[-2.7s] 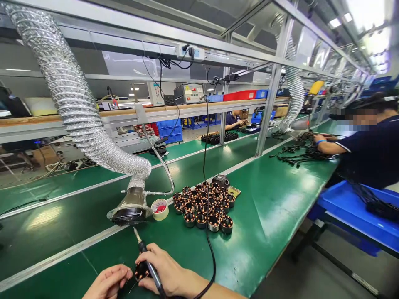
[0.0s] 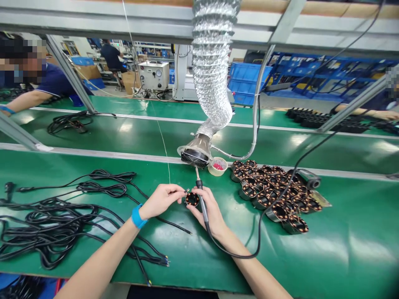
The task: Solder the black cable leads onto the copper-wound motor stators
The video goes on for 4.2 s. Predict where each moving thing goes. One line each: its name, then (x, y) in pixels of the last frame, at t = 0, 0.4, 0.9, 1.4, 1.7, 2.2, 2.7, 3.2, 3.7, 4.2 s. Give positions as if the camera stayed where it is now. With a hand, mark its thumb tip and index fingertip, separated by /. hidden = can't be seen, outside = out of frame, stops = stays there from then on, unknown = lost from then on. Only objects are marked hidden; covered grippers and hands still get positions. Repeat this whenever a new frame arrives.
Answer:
soldering iron: (203, 203) (200, 198) (192, 202) (196, 208) (196, 206) (217, 209) (214, 211) stops
copper-wound motor stator: (193, 200) (187, 200) (181, 206) (183, 210) (186, 203) (191, 200) stops
left hand: (185, 193)/(185, 200) (183, 195)/(184, 197) (183, 209)/(184, 211) (185, 209)/(180, 211) (185, 200)/(181, 206) (180, 192)/(179, 196) stops
right hand: (191, 205)/(192, 192) (187, 194)/(190, 188) (183, 202)/(181, 197) (186, 205)/(186, 197) (188, 202)/(184, 196) (206, 198)/(199, 194) (202, 200)/(194, 201) (207, 199)/(199, 199) (207, 199)/(198, 200) (204, 200)/(196, 201)

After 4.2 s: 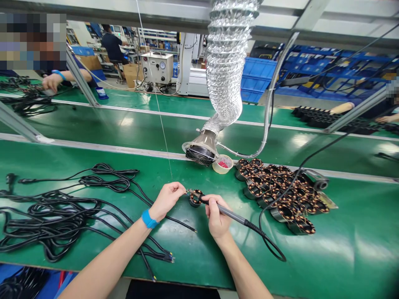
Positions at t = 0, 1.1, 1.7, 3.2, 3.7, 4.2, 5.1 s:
soldering iron: (221, 208) (220, 209) (222, 211) (199, 201) (200, 201) (229, 211) (224, 212)
thin solder wire: (161, 117) (160, 118) (161, 119) (164, 123) (165, 123) stops
right hand: (210, 199)/(202, 199) (210, 201)/(202, 201) (213, 201)/(204, 201) (194, 195)/(188, 186) (194, 196)/(189, 187) (220, 202)/(208, 202) (212, 202)/(202, 203)

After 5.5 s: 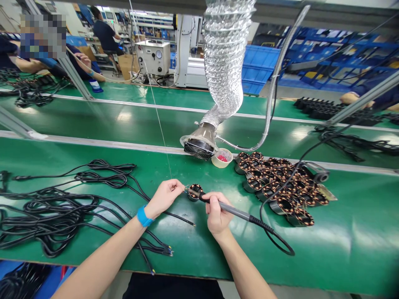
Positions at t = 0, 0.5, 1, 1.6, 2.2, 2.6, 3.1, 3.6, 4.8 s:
soldering iron: (223, 205) (225, 206) (225, 207) (219, 206) (201, 194) stops
right hand: (212, 197)/(201, 198) (214, 197)/(203, 198) (213, 198)/(203, 198) (209, 197)/(201, 192) (193, 193)/(192, 181) (192, 193)/(188, 182) (192, 192)/(187, 183) (193, 193)/(188, 184) (192, 194)/(189, 185)

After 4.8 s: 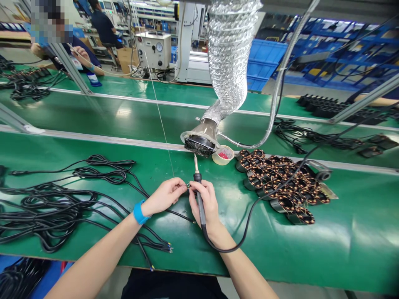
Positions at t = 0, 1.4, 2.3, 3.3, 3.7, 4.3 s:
soldering iron: (199, 193) (224, 212) (228, 215) (211, 196) (202, 190) (199, 188)
right hand: (193, 191)/(190, 182) (213, 199)/(202, 204) (218, 201)/(205, 203) (203, 189)/(200, 181) (196, 197)/(194, 174) (192, 192)/(190, 176)

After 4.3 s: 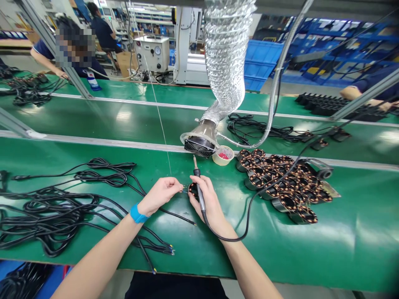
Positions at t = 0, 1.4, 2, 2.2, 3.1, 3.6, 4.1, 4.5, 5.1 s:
soldering iron: (199, 189) (217, 194) (218, 199) stops
thin solder wire: (160, 116) (152, 111) (152, 113) (152, 113) stops
right hand: (193, 193)/(190, 177) (205, 189)/(202, 184) (206, 192)/(200, 191) stops

